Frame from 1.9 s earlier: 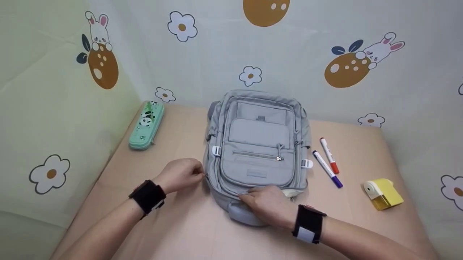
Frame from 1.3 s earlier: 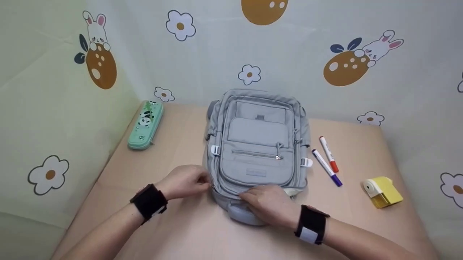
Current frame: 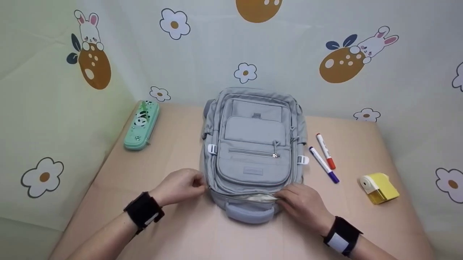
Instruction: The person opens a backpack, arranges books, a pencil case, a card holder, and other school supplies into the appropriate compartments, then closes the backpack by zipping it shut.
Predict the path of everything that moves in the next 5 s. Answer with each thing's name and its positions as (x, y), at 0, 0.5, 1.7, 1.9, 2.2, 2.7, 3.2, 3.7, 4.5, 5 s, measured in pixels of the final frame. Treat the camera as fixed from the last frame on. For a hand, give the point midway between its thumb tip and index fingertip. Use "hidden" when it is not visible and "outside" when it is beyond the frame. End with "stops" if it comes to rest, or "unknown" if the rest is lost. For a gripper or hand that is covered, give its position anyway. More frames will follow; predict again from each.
left hand: (201, 192) (220, 204) (209, 184) (209, 185) (210, 184) (209, 184) (209, 184) (209, 184) (209, 184) (234, 199)
right hand: (273, 200) (272, 199) (272, 199) (273, 199) (268, 195) (223, 205) (230, 201) (239, 208) (266, 212) (260, 209)

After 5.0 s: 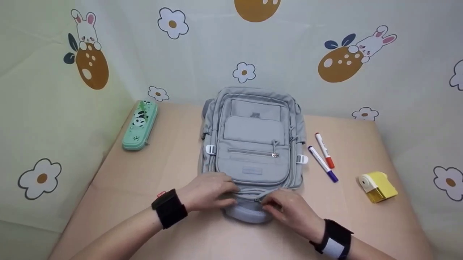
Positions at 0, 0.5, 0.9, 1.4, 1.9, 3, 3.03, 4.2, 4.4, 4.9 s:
left hand: (234, 199) (239, 203) (239, 204) (239, 205) (247, 201) (266, 200) (267, 201) (288, 186) (288, 184) (285, 182)
right hand: (260, 209) (263, 206) (273, 204) (291, 200) (288, 202) (302, 191) (303, 190) (305, 182) (306, 179) (305, 165)

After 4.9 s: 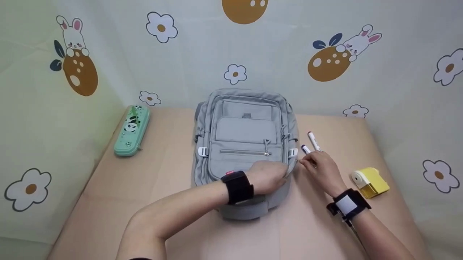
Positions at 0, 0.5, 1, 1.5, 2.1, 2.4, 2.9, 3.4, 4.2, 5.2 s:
left hand: (279, 182) (279, 182) (280, 183) (280, 185) (279, 192) (276, 185) (270, 164) (276, 163) stops
right hand: (299, 164) (298, 153) (297, 148) (296, 149) (298, 148) (300, 140) (285, 136) (279, 133) (282, 141) (288, 145)

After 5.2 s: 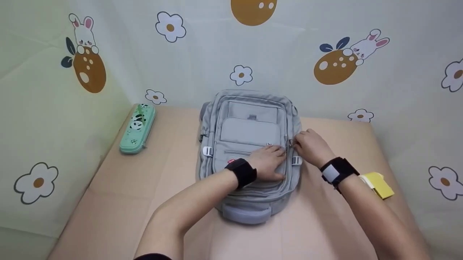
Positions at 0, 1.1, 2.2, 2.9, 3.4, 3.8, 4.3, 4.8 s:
left hand: (282, 167) (268, 192) (260, 187) (253, 190) (241, 189) (239, 187) stops
right hand: (292, 147) (291, 154) (294, 166) (290, 174) (292, 173) (295, 177) (288, 190) (288, 192)

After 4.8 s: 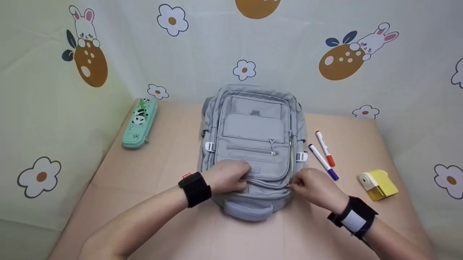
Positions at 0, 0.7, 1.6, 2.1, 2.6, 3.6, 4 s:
left hand: (239, 184) (224, 182) (220, 181) (220, 182) (213, 175) (214, 178) (215, 178)
right hand: (291, 189) (293, 185) (271, 193) (265, 191) (266, 190) (247, 193) (229, 194)

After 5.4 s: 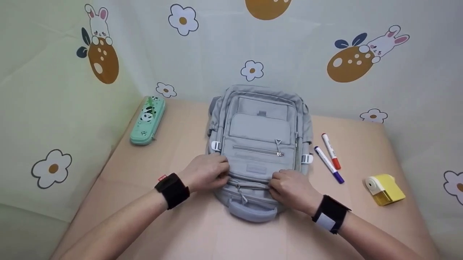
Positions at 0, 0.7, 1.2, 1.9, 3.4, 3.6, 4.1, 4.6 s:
left hand: (223, 179) (230, 196) (227, 190) (214, 181) (214, 177) (212, 171) (210, 161) (210, 160)
right hand: (268, 191) (267, 190) (268, 189) (268, 190) (241, 186) (243, 186) (243, 187) (239, 187)

